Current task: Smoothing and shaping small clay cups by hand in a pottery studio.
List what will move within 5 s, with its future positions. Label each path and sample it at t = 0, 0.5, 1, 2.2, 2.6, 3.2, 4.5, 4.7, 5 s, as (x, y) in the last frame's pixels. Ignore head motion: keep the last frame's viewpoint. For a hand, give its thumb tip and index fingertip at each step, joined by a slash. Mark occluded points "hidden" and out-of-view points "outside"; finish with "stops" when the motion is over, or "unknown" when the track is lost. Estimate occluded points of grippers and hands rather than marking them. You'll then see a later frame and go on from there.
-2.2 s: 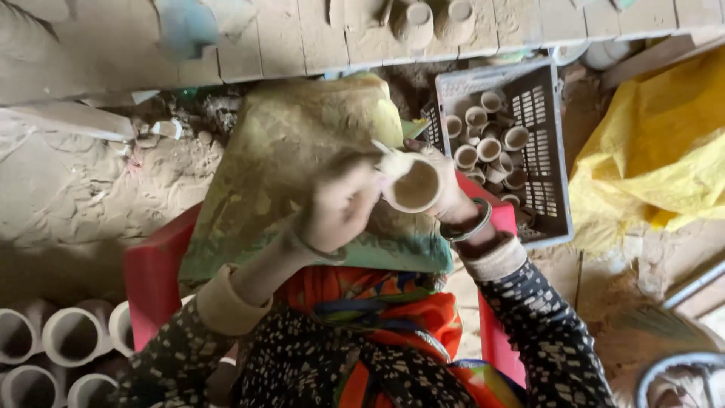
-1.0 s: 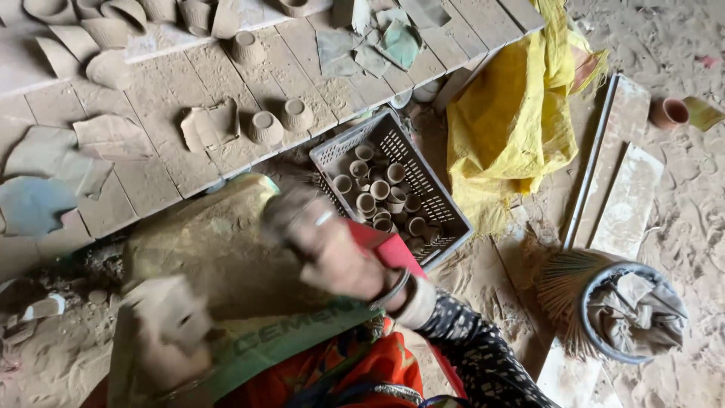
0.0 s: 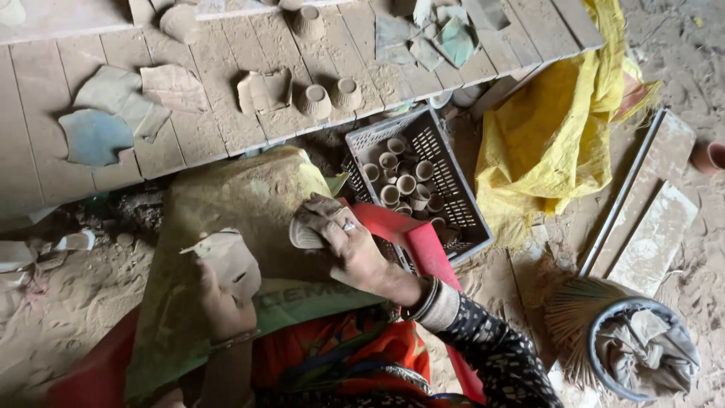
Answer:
small ribbed clay cup: (309, 228) (331, 224) (343, 231) (290, 247) (300, 249) (325, 245) (329, 231) stops
worn grey sandpaper piece: (229, 263) (235, 273) (253, 280) (270, 276) (252, 268) (309, 268) (307, 245) (299, 249) (288, 254)
left hand: (223, 267)/(239, 249) (205, 286)/(220, 261) (215, 277)/(230, 250) (233, 277)/(251, 247) (247, 282)/(244, 242) (316, 285)/(291, 253) (292, 258)/(275, 232) (303, 250)/(294, 223) (307, 253)/(294, 227)
right hand: (325, 272)/(307, 241) (334, 221)/(309, 225) (347, 196)/(307, 216) (312, 243)/(291, 219) (306, 291)/(287, 222) (310, 279)/(310, 220) (328, 272)/(314, 207) (326, 276)/(314, 213) (327, 272)/(312, 220)

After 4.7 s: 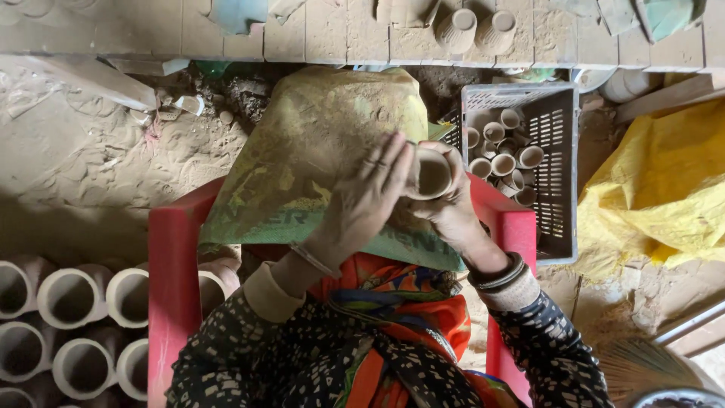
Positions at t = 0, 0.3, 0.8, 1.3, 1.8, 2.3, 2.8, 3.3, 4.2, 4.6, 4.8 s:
small ribbed clay cup: (429, 173) (428, 178) (433, 178) (398, 181) (403, 194) (404, 194) (400, 181) (400, 194) (391, 191) (400, 178) (412, 178)
worn grey sandpaper piece: (399, 177) (385, 177) (364, 178) (374, 179) (376, 174) (378, 169) (380, 165) (377, 166) (371, 169) (351, 175) hidden
left hand: (396, 181)/(404, 150) (395, 187)/(400, 155) (358, 191)/(358, 199) (375, 194)/(374, 177) (398, 198)/(387, 158) (395, 194)/(385, 161) (373, 187)/(374, 154) (391, 192)/(387, 163) (355, 178)/(374, 155) (346, 173)/(353, 141) (396, 195)/(393, 157)
right hand: (407, 215)/(425, 150) (407, 213)/(420, 157) (433, 211)/(420, 146) (398, 201)/(393, 182) (402, 210)/(396, 198) (402, 206)/(397, 197) (408, 202)/(402, 185) (400, 214)/(391, 202) (397, 214)/(392, 194) (414, 198)/(409, 182) (412, 200)/(408, 189)

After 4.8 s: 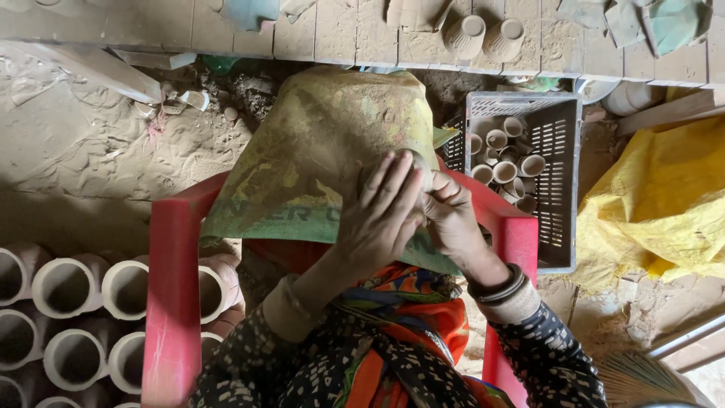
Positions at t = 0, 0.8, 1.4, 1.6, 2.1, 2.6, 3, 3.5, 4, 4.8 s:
small ribbed clay cup: (418, 176) (415, 169) (420, 165) (409, 176) (397, 178) (414, 163) (413, 166) (426, 161) stops
worn grey sandpaper piece: hidden hidden hidden (392, 154) (378, 183) (355, 170) (388, 176) (373, 167) (420, 187) (421, 175)
left hand: (403, 191)/(401, 153) (405, 159)/(396, 118) (400, 174)/(385, 126) (406, 164)/(394, 115) (366, 138)/(379, 110) (349, 143)/(354, 125) (379, 159)/(373, 137) (364, 164)/(372, 151) (423, 199)/(414, 150) (414, 177)/(417, 144)
right hand: (418, 198)/(414, 186) (416, 197)/(416, 190) (425, 192)/(419, 174) (414, 202)/(413, 192) (416, 191)/(411, 176) (430, 185)/(422, 168) (418, 188)/(412, 175) (428, 186)/(428, 177) (428, 189)/(429, 196) (426, 187)/(425, 185)

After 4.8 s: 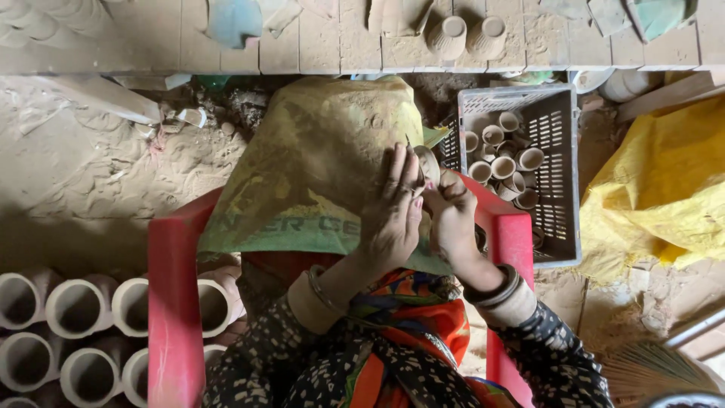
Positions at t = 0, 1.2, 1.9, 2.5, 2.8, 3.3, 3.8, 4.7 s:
small ribbed clay cup: (424, 167) (415, 186) (404, 193) (403, 181) (388, 208) (383, 199) (413, 202) (392, 193)
worn grey sandpaper piece: (412, 176) hidden hidden (371, 168) (381, 178) (370, 198) (366, 189) (357, 171)
left hand: (406, 178)/(407, 146) (406, 186)/(400, 146) (394, 183)/(398, 163) (354, 178)/(371, 128) (390, 174)/(391, 140) (360, 167)/(384, 154) (401, 215)/(399, 166) (353, 171)/(367, 141)
right hand: (421, 188)/(420, 186) (410, 207)/(409, 195) (414, 214)/(403, 195) (412, 209)/(408, 190) (401, 223)/(394, 214) (397, 221)/(390, 204) (408, 218)/(405, 204) (403, 218)/(397, 205)

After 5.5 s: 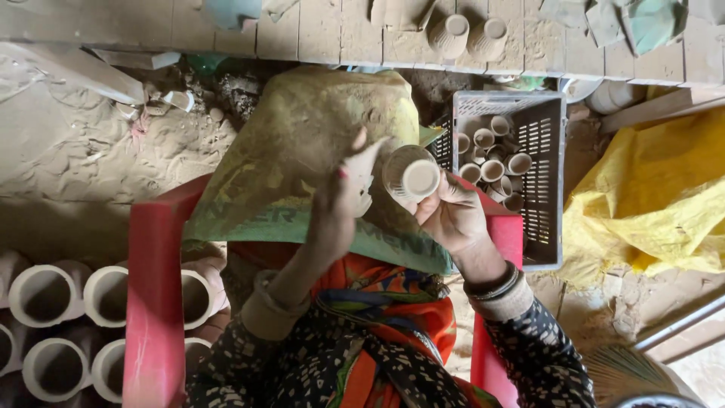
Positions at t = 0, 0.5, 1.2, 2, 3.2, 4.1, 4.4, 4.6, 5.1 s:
small ribbed clay cup: (411, 176) (412, 168) (407, 179) (432, 160) (423, 168) (412, 197) (415, 191) (419, 178) (423, 141)
worn grey sandpaper piece: (362, 176) (379, 187) (394, 153) (418, 185) hidden (392, 158) (367, 164) (314, 143) (251, 132)
left hand: (345, 169)/(364, 137) (376, 168)/(381, 134) (393, 176)/(392, 137) (393, 179)/(410, 168) (410, 187)/(406, 150) (370, 172)/(389, 159) (348, 155)/(370, 133) (292, 129)/(306, 117) (223, 118)/(244, 113)
right hand: (442, 174)/(421, 161) (425, 196)/(423, 172) (409, 203)/(410, 191) (424, 192)/(430, 194) (426, 187)/(422, 180) (393, 222)/(417, 167) (400, 219)/(430, 167) (407, 209)/(444, 160) (428, 166)/(436, 144)

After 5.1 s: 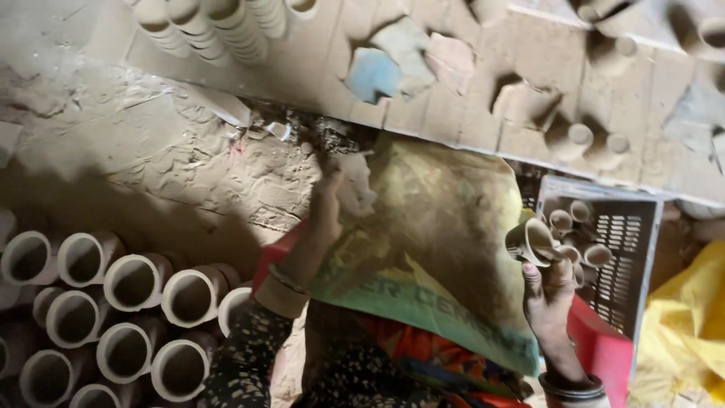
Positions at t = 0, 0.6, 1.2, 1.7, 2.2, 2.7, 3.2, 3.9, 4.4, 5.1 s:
small ribbed clay cup: (530, 241) (341, 40) outside stops
worn grey sandpaper piece: (355, 184) (362, 194) (345, 202) (333, 207) (321, 188) (336, 183) stops
small ribbed clay cup: (489, 10) (489, 10) (489, 10) (489, 10) (469, 14) (485, 92) (531, 146) (595, 196) hidden hidden
small ribbed clay cup: (571, 141) (571, 141) (571, 141) (571, 141) (571, 141) (571, 141) (571, 141) (571, 141) (571, 141) (580, 197)
left hand: (335, 168)/(351, 164) (346, 175)/(369, 172) unknown
right hand: (524, 262)/(538, 242) (353, 70)/(348, 54) (306, 8)/outside (481, 23)/outside (486, 38)/(486, 31) (498, 119)/(499, 106) (558, 162)/(549, 149) (589, 205)/(601, 199) (542, 183)/(563, 182) (556, 183)/(605, 184)

